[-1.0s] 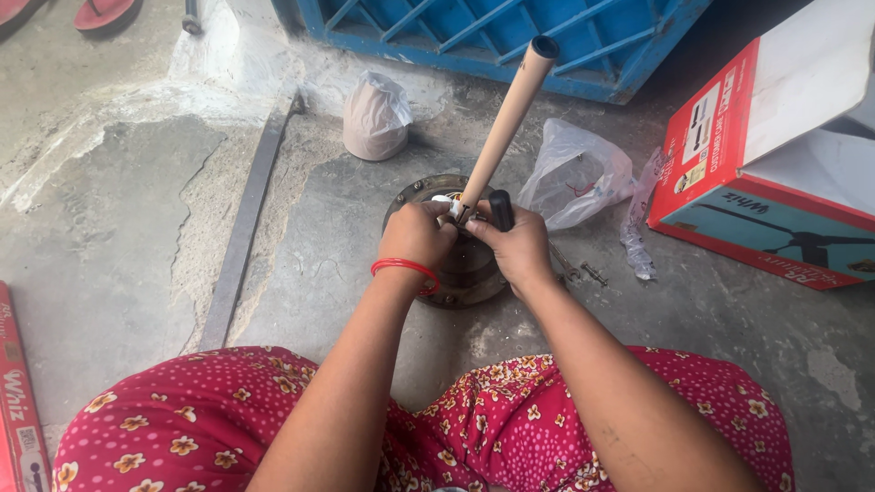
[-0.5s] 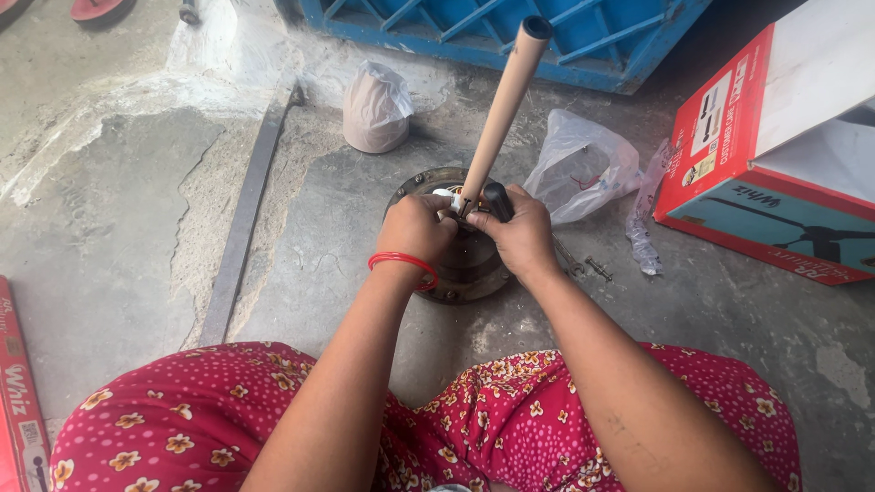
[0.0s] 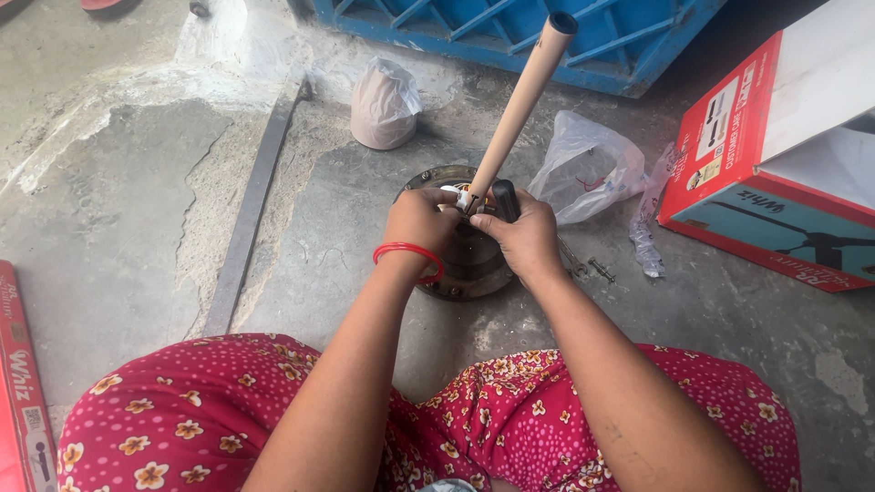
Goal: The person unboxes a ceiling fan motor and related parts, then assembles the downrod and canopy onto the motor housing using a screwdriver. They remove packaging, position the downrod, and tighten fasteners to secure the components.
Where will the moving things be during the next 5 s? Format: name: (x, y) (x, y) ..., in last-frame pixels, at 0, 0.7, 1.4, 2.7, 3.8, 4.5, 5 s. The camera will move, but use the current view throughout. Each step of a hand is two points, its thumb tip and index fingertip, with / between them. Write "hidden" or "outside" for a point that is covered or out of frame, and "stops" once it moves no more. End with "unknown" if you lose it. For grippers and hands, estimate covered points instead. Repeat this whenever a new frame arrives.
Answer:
black-handled screwdriver: (507, 205) (547, 207) (464, 249) (533, 218) stops
left hand: (452, 213)/(457, 195) (420, 171)/(443, 185) (445, 185)/(459, 213) (445, 216)/(452, 203) (449, 215)/(456, 199) stops
right hand: (475, 219)/(482, 197) (508, 200)/(510, 190) (446, 249)/(443, 225) (497, 217)/(500, 201) (492, 220)/(498, 209) (491, 213)/(496, 207) (501, 215)/(496, 215)

